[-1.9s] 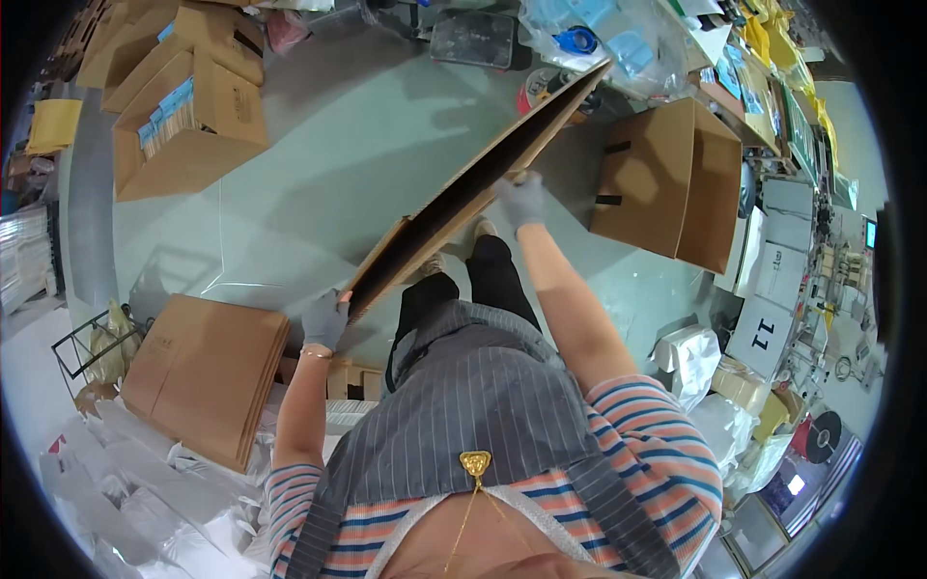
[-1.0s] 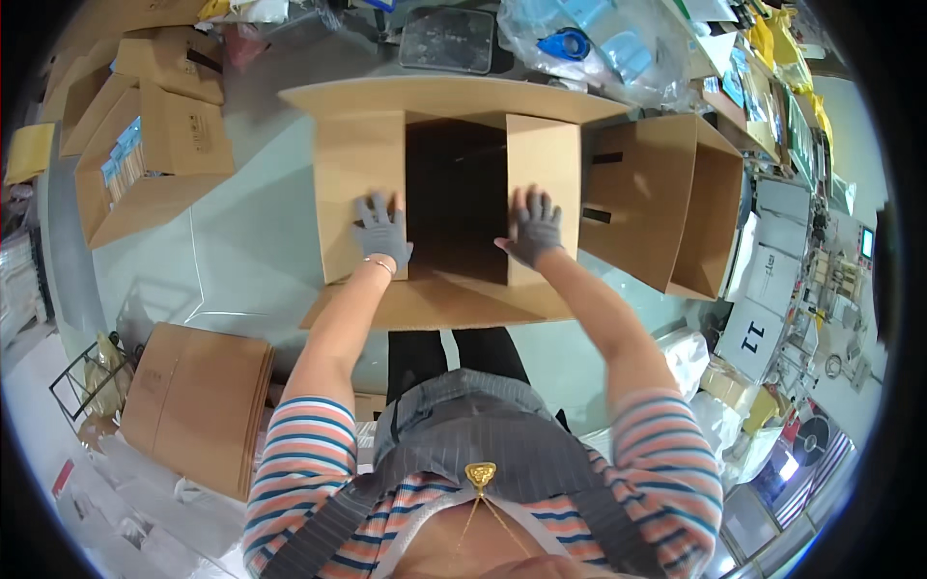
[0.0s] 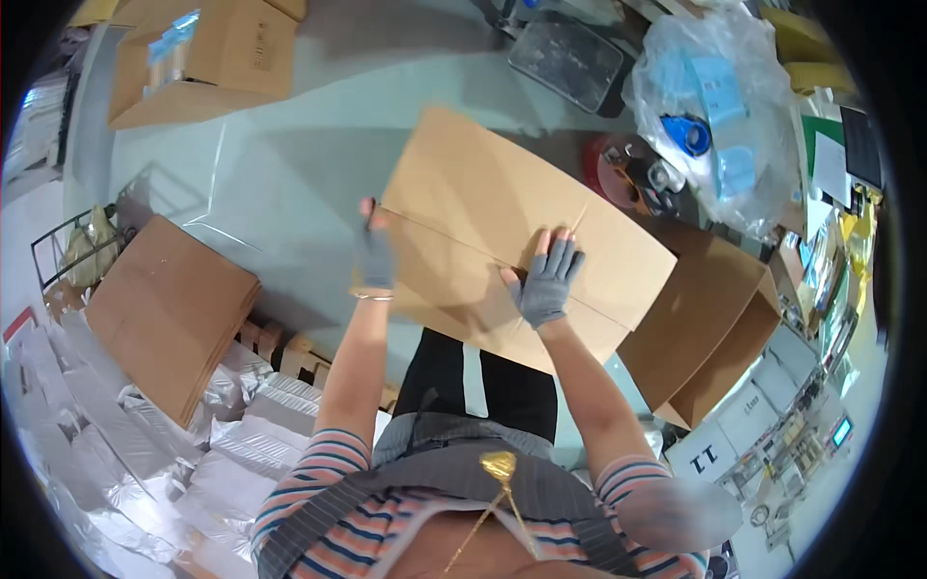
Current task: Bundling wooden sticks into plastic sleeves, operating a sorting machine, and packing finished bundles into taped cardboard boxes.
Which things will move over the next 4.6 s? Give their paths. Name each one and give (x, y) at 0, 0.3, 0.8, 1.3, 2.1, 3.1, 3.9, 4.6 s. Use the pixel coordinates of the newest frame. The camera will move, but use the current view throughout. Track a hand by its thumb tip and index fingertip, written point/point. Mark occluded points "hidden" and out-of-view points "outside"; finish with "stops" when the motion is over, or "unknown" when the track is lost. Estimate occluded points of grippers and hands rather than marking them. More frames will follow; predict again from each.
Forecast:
large cardboard box: (510, 243) (531, 241) (519, 224) (510, 228) (490, 214) (502, 224) (506, 248) (469, 258)
blue tape dispenser: (685, 135) (685, 135) (666, 111) (549, 220) (520, 237) (438, 185) (647, 345) (616, 317)
left hand: (383, 223)/(360, 209) (400, 219)/(369, 205) (394, 188)/(378, 168) (431, 168)/(408, 157) (492, 196)/(495, 211) (433, 151)/(419, 157) (381, 148)/(366, 146) (324, 138)/(306, 167)
right hand: (505, 268)/(547, 233) (549, 249)/(570, 198) (656, 131)/(669, 124) (573, 267)/(542, 238) (535, 280)/(522, 239) (461, 210)/(482, 204) (649, 372)/(650, 362) (609, 339)/(605, 327)

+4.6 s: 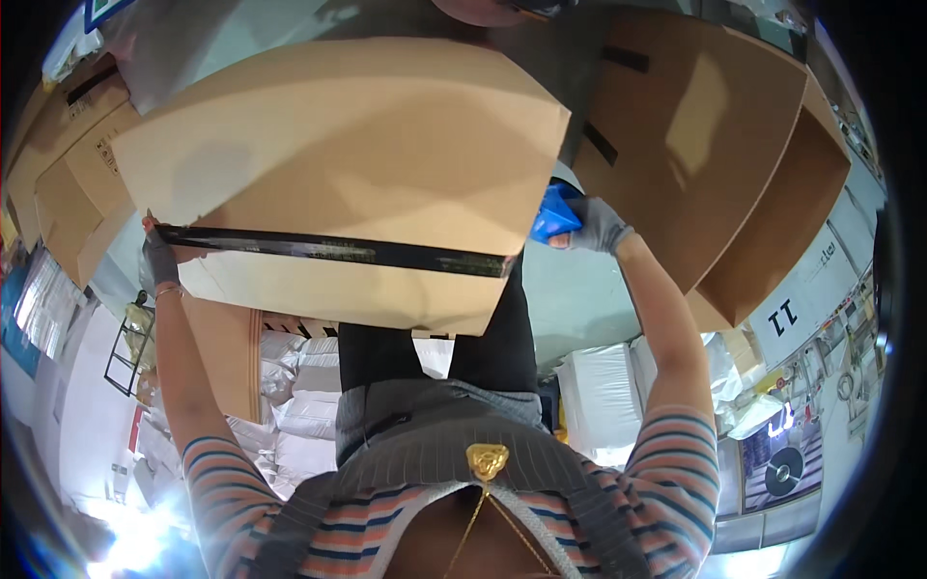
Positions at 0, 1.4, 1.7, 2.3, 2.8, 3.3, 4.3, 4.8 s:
large cardboard box: (348, 195) (340, 167) stops
blue tape dispenser: (555, 214) (304, 251) stops
left hand: (143, 220)/(165, 228) (222, 314)/(203, 288) (593, 355)/(594, 335) (792, 315)/(785, 302) (873, 263)/(868, 250) unknown
right hand: (557, 247)/(559, 220) (382, 362)/(395, 341) (686, 456)/(696, 442) (828, 396)/(844, 372) unknown

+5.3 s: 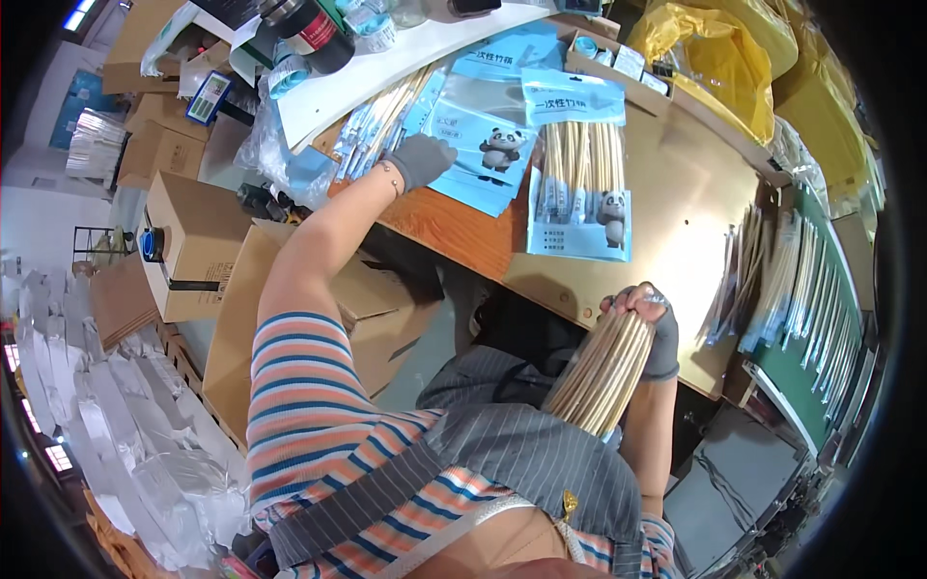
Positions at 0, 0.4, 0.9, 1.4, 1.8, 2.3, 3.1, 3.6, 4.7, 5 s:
bundle of wrapped chopsticks: (601, 369) (574, 361) (569, 402) (703, 393) (727, 258) (580, 159) (344, 289) (325, 303) hidden hidden
blue panda plastic sleeve: (478, 138) (490, 164) (603, 293) (676, 376) (719, 199) (580, 159) (353, 298) (321, 304) hidden hidden
filled panda sleeve of chopsticks: (579, 166) (579, 166) (579, 166) (579, 166) (579, 166) (622, 178) (343, 327) (330, 310) hidden hidden
left hand: (440, 157)/(441, 156) (539, 217)/(525, 208) (564, 393)/(570, 382) (709, 371)/(684, 352) (751, 125)/(724, 109) (561, 178)/(534, 190) (331, 373)/(353, 342) (304, 322)/(316, 319) (567, 210)/(567, 188) (658, 260)/(660, 234)
right hand: (645, 303)/(632, 308) (594, 292)/(573, 255) (614, 368)/(596, 348) (738, 384)/(746, 373) (831, 175)/(826, 159) (639, 235)/(634, 229) (400, 346)/(408, 317) (513, 292)/(524, 265) (663, 312)/(680, 292) (738, 239)/(767, 254)

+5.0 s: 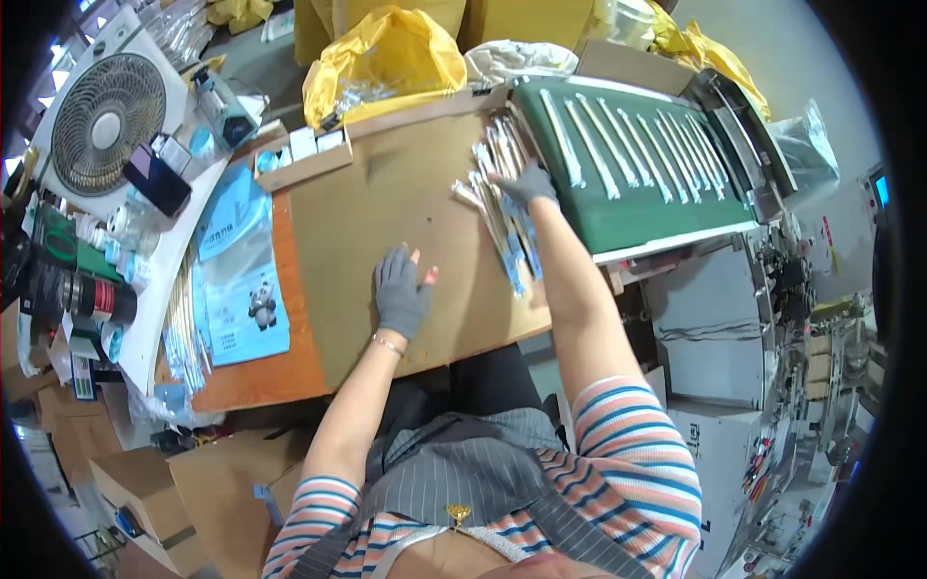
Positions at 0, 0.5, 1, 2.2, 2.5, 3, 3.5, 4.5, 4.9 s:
bundle of wrapped chopsticks: (503, 203) (425, 232) (434, 231) (450, 230) (420, 236) (402, 259) (413, 424) (406, 428) (429, 411)
blue panda plastic sleeve: (242, 282) (242, 282) (242, 282) (242, 282) (242, 282) (242, 282) (242, 282) (286, 317) (334, 292)
left hand: (431, 270)/(415, 250) (409, 237)/(394, 225) (405, 284)/(382, 261) (415, 199)/(419, 210) (420, 201)/(415, 204) (426, 294)/(390, 221) (308, 348)/(301, 339) (353, 331)/(345, 339) (418, 371)/(398, 376)
right hand: (489, 182)/(531, 163) (478, 225)/(493, 199) (677, 171)/(698, 176) (444, 184)/(478, 183) (410, 201)/(409, 211) (397, 305)/(401, 190) (404, 348)/(404, 356) (377, 355)/(354, 339) (409, 322)/(394, 324)

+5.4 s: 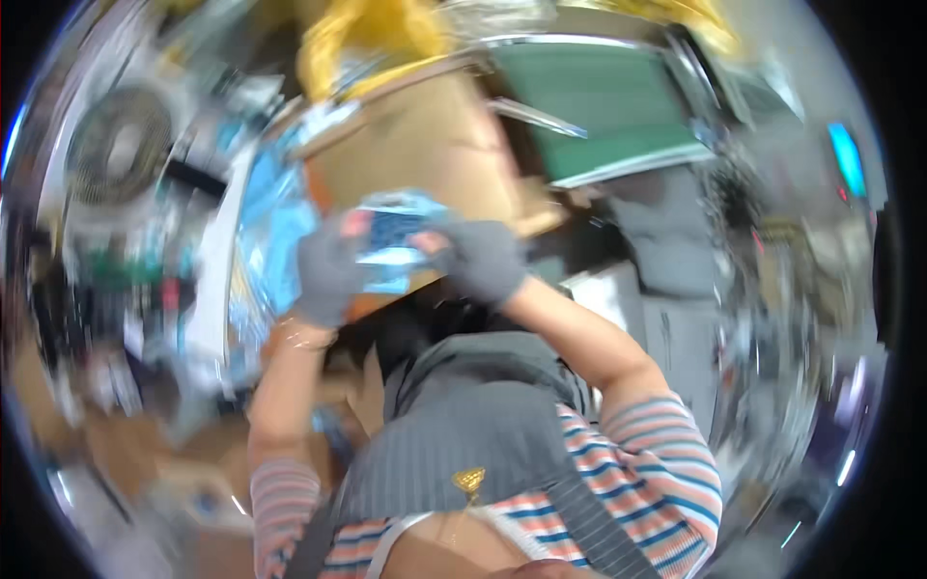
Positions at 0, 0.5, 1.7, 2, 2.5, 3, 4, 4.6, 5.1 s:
large cardboard box: (221, 486) (221, 486) (221, 486) (221, 486) (221, 486) (221, 486) (211, 492) (228, 494) (256, 492)
blue tape dispenser: (210, 508) (210, 508) (210, 508) (210, 506) (202, 537) (177, 532) (178, 502) (240, 521) (291, 504)
bundle of wrapped chopsticks: (391, 232) (358, 235) (244, 390) (244, 390) hidden hidden hidden hidden hidden
blue panda plastic sleeve: (391, 243) (354, 232) (244, 390) (244, 390) hidden hidden hidden hidden hidden
left hand: (351, 227)/(353, 222) (378, 294)/(367, 294) outside outside (199, 535)/(205, 530) (175, 517)/(178, 517) (183, 487)/(191, 482) (180, 486)/(183, 483) (177, 489)/(178, 488)
right hand: (428, 241)/(435, 240) (435, 404)/(438, 378) (284, 573)/(283, 567) (226, 516)/(217, 502) (213, 549)/(211, 526) (184, 545)/(191, 529) (182, 503)/(190, 499) (246, 529)/(262, 518) (295, 513)/(311, 501)

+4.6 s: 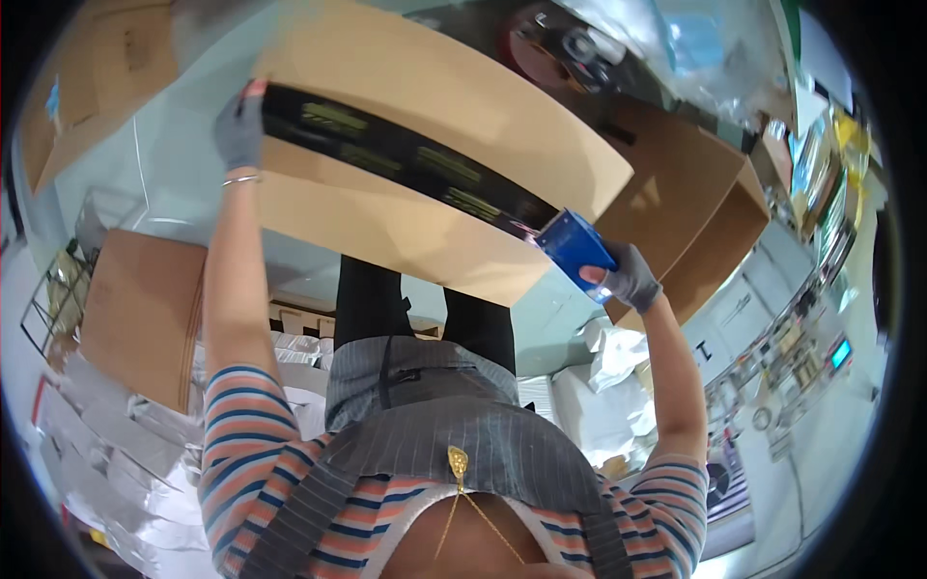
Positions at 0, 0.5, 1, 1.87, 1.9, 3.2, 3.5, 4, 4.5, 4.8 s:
large cardboard box: (427, 159) (416, 179) (397, 175) (545, 236) (545, 236) (446, 150) (425, 150) (436, 158) (436, 165) (460, 179)
blue tape dispenser: (577, 253) (591, 240) (591, 210) (630, 418) (633, 413) (613, 224) (651, 250) (407, 324) (368, 277) hidden
left hand: (261, 82)/(256, 83) (222, 94)/(214, 97) (204, 89)/(208, 99) (626, 335)/(608, 296) (627, 325)/(609, 293) (568, 105)/(542, 120) (541, 132)/(524, 138) (547, 110)/(534, 113) (543, 65)/(527, 71) (561, 97)/(539, 110)
right hand: (582, 277)/(585, 259) (580, 263)/(574, 251) (553, 184)/(548, 183) (521, 395)/(555, 323) (526, 385)/(556, 319) (556, 242)/(524, 242) (598, 293)/(553, 285) (392, 347)/(382, 337) (374, 250)/(371, 255) (409, 231)/(409, 234)

